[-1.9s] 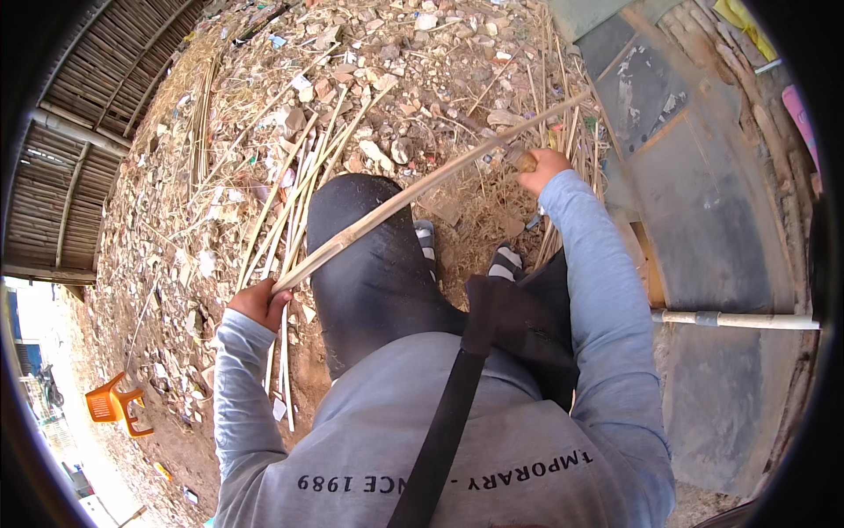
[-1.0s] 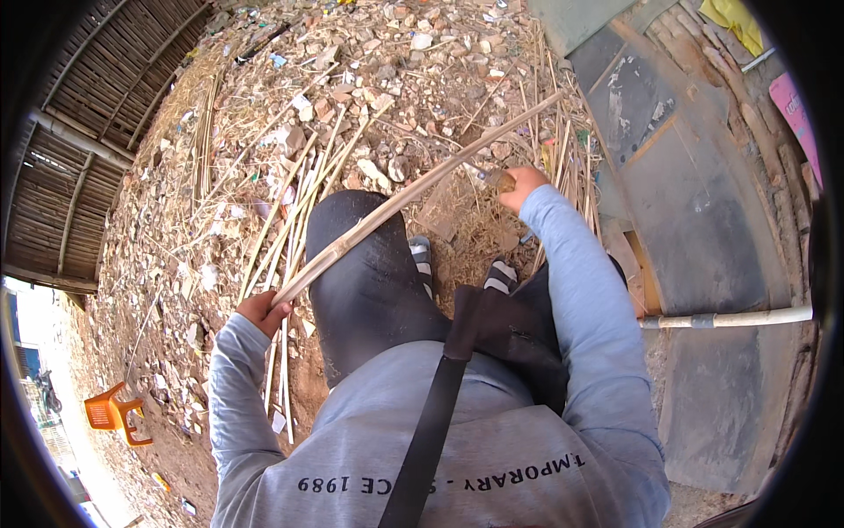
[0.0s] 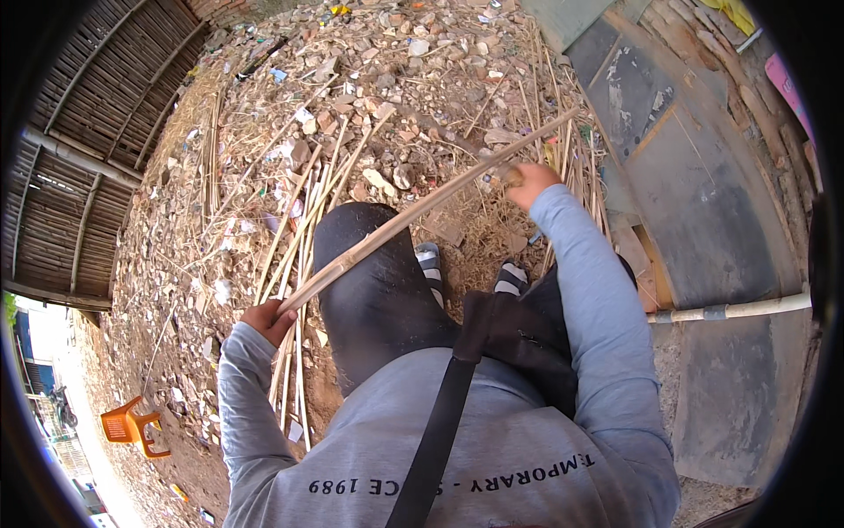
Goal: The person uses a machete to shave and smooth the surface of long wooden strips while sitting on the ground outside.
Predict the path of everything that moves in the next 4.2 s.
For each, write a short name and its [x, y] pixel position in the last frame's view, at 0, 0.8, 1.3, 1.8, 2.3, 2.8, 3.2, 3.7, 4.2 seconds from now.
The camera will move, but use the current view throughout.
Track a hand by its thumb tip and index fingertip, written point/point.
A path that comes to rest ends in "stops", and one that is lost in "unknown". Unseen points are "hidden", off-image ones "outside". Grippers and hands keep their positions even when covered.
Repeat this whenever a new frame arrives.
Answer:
machete with wooden handle: [470, 153] [429, 169] [430, 169] [418, 182] [428, 165] [434, 166] [458, 152] [444, 163] [436, 153]
left hand: [294, 312]/[286, 311] [302, 307]/[294, 290] [313, 297]/[293, 295] [317, 298]/[295, 300] [322, 298]/[302, 304] stops
right hand: [512, 192]/[516, 181] [496, 205]/[501, 191] [495, 203]/[500, 192] [486, 206]/[491, 196] [487, 207]/[491, 194] [492, 203]/[495, 195] [504, 197]/[508, 186] [494, 203]/[500, 195] [484, 197]/[495, 176]

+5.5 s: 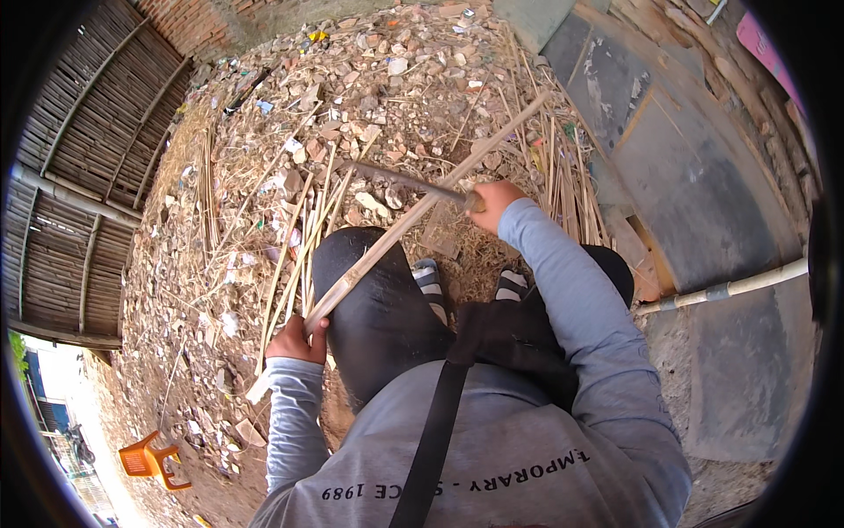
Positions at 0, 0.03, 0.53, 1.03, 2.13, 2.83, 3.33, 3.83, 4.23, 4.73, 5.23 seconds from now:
long flat wooden strip: [400, 228] [401, 229] [397, 234] [400, 226] [401, 234] [403, 226] [386, 247] [373, 218] [373, 168] [427, 127] [457, 78]
machete with wooden handle: [419, 185] [428, 172] [396, 221] [424, 192] [443, 182] [420, 174] [430, 140] [425, 160] [465, 109] [490, 98] [535, 88]
left hand: [324, 321]/[303, 332] [324, 320]/[303, 332] [322, 319]/[301, 331] [324, 317]/[305, 330] [324, 319]/[303, 329] [328, 319]/[306, 328] [312, 289]/[283, 296] [314, 220]/[276, 208] [326, 167]/[303, 147] [378, 86]/[389, 66] [444, 87]/[420, 15]
right hand: [469, 214]/[477, 197] [473, 209]/[483, 193] [457, 234]/[459, 216] [471, 213]/[476, 201] [474, 220]/[478, 203] [476, 207]/[483, 189] [466, 192]/[478, 173] [464, 221]/[465, 207] [476, 205]/[476, 192] [499, 195]/[503, 181] [521, 173]/[527, 161]

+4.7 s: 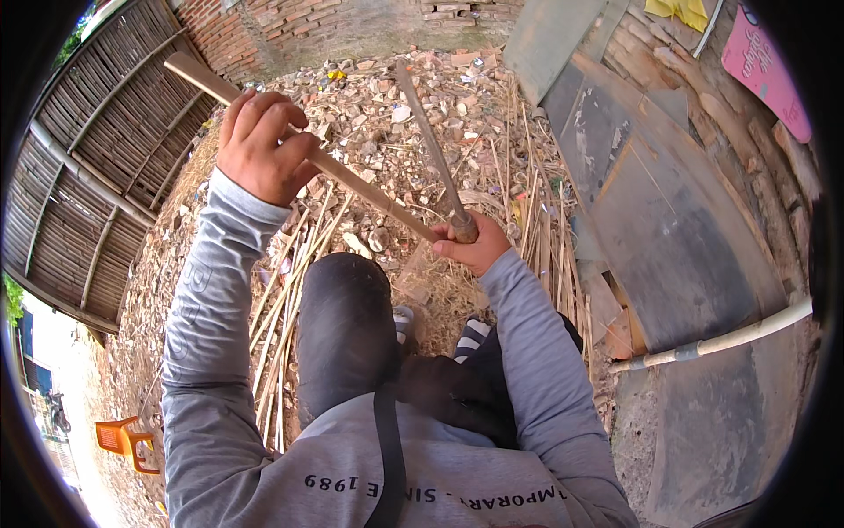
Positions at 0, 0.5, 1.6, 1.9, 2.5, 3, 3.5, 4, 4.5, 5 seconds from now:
long flat wooden strip: [359, 186] [407, 138] [524, 172] [443, 127] [354, 263] [334, 307] stops
machete with wooden handle: [437, 156] [482, 145] [632, 162] [629, 159] [498, 161] [383, 241] [374, 243] [365, 262] [395, 225] [400, 224]
left hand: [308, 155]/[309, 141] [363, 153]/[324, 101] [498, 197]/[489, 190] [422, 143]/[414, 143] [285, 336]/[279, 347] [289, 354]/[277, 359] [293, 349]/[280, 355] [292, 348]/[279, 356] [297, 344]/[284, 351] [297, 340]/[282, 346]
right hand: [437, 247]/[446, 234] [463, 227]/[471, 215] [556, 185]/[564, 195] [566, 184]/[569, 202] [486, 211]/[498, 207] [429, 273]/[437, 259] [417, 277]/[426, 267] [421, 282]/[427, 270] [435, 264]/[439, 252] [440, 260]/[446, 248]

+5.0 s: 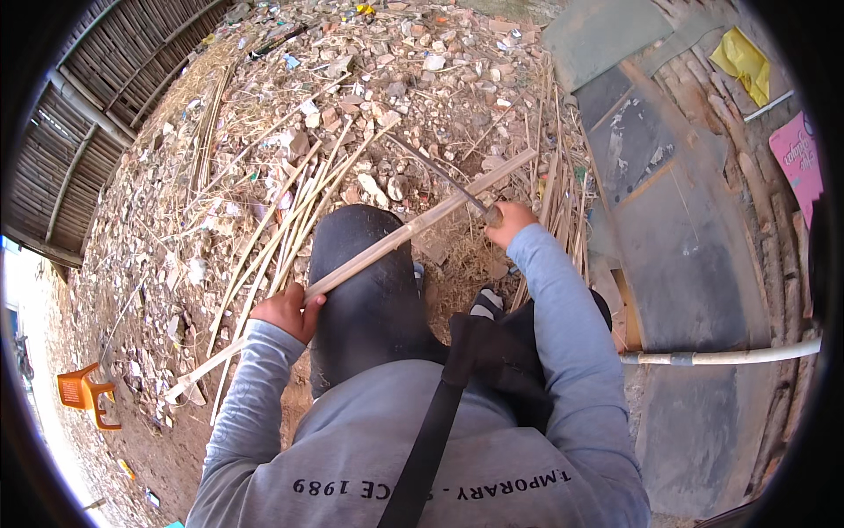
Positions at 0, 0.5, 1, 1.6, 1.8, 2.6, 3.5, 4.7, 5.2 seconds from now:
machete with wooden handle: [447, 178] [442, 183] [428, 196] [410, 221] [478, 163] [435, 209] [430, 199] [451, 183] [543, 134]
left hand: [319, 298]/[296, 303] [315, 303]/[293, 309] [313, 305]/[292, 309] [316, 305]/[297, 309] [318, 303]/[297, 306] [314, 304]/[295, 308] [289, 304]/[274, 315] [270, 317]/[261, 327] [273, 323]/[260, 330]
right hand: [486, 226]/[490, 214] [487, 233]/[490, 219] [487, 238]/[488, 222] [487, 242]/[485, 226] [510, 216]/[516, 204] [499, 231]/[502, 217] [503, 228]/[502, 215] [513, 216]/[514, 206] [545, 192]/[555, 182]

